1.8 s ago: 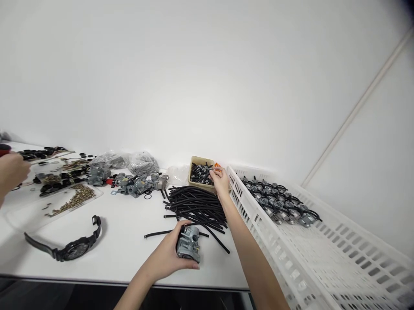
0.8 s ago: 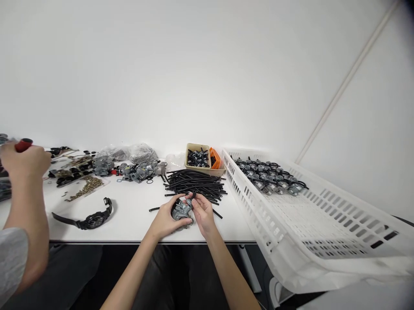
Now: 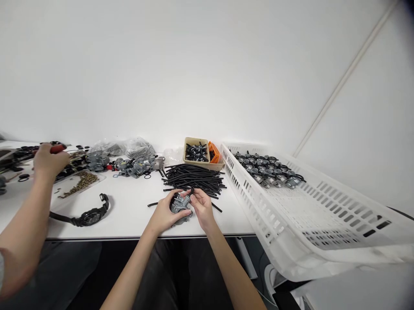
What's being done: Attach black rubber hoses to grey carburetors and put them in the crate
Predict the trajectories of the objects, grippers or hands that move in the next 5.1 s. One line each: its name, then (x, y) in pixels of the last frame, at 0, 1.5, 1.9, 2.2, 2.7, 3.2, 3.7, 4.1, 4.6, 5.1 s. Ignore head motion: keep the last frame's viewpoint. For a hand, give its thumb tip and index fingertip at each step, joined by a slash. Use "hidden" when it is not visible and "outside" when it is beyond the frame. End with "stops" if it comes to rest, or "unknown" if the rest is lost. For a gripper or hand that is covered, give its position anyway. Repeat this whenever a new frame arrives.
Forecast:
left hand: (189, 209)/(184, 191) (189, 209)/(184, 192) (189, 209)/(184, 192) (182, 199)/(179, 193) (183, 202)/(183, 194) (188, 207)/(183, 192) stops
right hand: (191, 194)/(188, 191) (189, 195)/(188, 192) (185, 197)/(186, 193) (185, 197)/(183, 193) (191, 194)/(185, 194) (186, 197)/(187, 193) (189, 195)/(186, 194) (190, 198)/(194, 198) (187, 199)/(187, 194) (185, 200)/(186, 196)

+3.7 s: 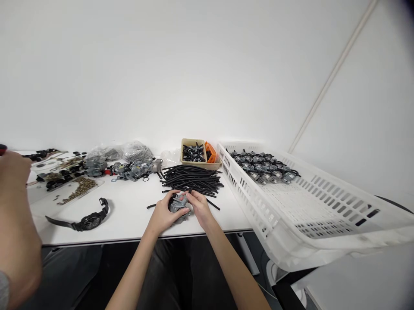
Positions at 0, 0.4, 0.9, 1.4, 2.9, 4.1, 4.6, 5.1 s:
right hand: (187, 194)/(184, 194) (188, 197)/(191, 198) (184, 199)/(185, 194) (183, 200)/(184, 196) (186, 197)/(186, 196) (187, 195)/(183, 194) (186, 196)/(186, 192) (185, 197)/(182, 196)

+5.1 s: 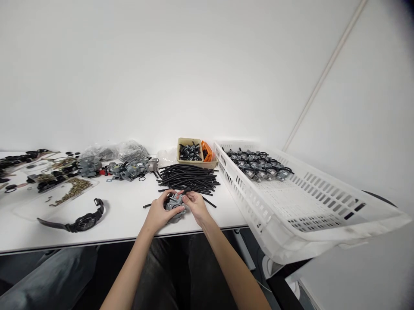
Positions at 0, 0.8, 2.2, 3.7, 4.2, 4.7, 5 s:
grey carburetor: (174, 202) (174, 201) (145, 193) (157, 196) stops
black rubber hose: hidden hidden (206, 180) (203, 196) (205, 195) stops
small black and metal cap fitting: (184, 194) (184, 192) (131, 199) (142, 197) stops
left hand: (183, 206)/(179, 194) (183, 205)/(177, 193) (137, 191)/(142, 186) (155, 188)/(157, 188) stops
right hand: (182, 196)/(179, 195) (184, 193)/(180, 191) (214, 170)/(211, 162) (176, 200)/(177, 204) (173, 204)/(175, 208) stops

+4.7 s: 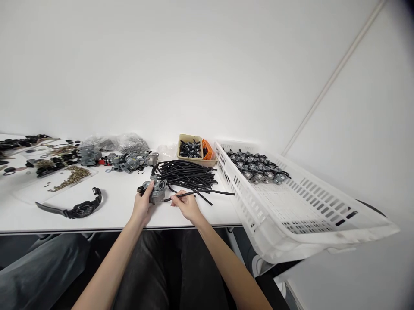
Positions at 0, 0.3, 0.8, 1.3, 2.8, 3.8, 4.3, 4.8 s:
grey carburetor: (156, 190) (156, 190) (160, 192) (160, 192) (164, 199) (162, 204) stops
black rubber hose: (203, 191) (204, 192) (206, 212) (190, 226) (170, 209) (161, 187) (160, 189) (157, 193)
left hand: (154, 182)/(156, 183) (154, 181)/(156, 182) (159, 183)/(161, 184) (159, 183)/(160, 185) (157, 183)/(169, 188) stops
right hand: (172, 197)/(172, 202) (171, 198)/(172, 202) (171, 197)/(174, 212) (170, 199)/(173, 210) (171, 202)/(179, 190) (171, 210)/(174, 185) (170, 215)/(173, 186) (174, 205)/(176, 183)

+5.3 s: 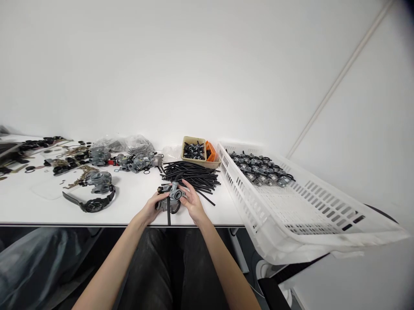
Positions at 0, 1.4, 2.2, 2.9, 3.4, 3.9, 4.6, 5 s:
grey carburetor: (171, 196) (167, 190) (171, 193) (158, 192) (165, 197) (189, 196) (261, 185) (252, 182)
black rubber hose: (168, 203) (172, 195) (171, 200) (161, 199) (171, 204) (199, 207) hidden hidden
left hand: (170, 193)/(172, 187) (170, 187)/(163, 180) (174, 192)/(171, 183) (146, 180)/(163, 181) (153, 184)/(167, 186) (159, 185)/(174, 186) (172, 189)/(178, 191) (173, 192)/(179, 192)
right hand: (180, 197)/(183, 180) (178, 199)/(177, 198) (172, 201)/(178, 186) (180, 193)/(180, 184) (162, 213)/(178, 184) (183, 211)/(199, 185) (260, 193)/(259, 179) (247, 192)/(247, 178)

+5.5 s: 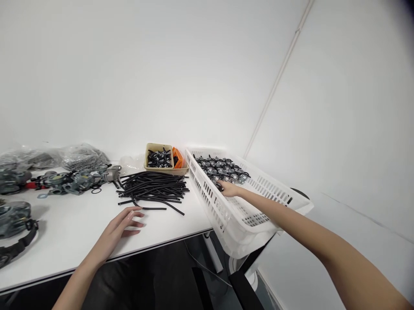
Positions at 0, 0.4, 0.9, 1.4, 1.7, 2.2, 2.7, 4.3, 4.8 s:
grey carburetor: (13, 218) (13, 218) (13, 218) (13, 218) (13, 218) (6, 217) (22, 190) (138, 215) (149, 211)
small black and metal cap fitting: hidden hidden hidden hidden hidden hidden hidden (180, 162) (169, 188)
left hand: (134, 212)/(141, 210) (134, 212)/(141, 210) (135, 213)/(141, 210) (136, 213)/(141, 209) (121, 211)/(126, 211) (22, 228)/outside (38, 179)/(17, 194) (148, 220)/(132, 200) (160, 214)/(146, 201)
right hand: (217, 195)/(213, 181) (218, 192)/(212, 183) (217, 190)/(215, 172) (192, 247)/(176, 247) (167, 207)/(162, 205) (170, 205)/(166, 205) (171, 204)/(167, 205) (180, 157)/(176, 158) (171, 191)/(172, 185)

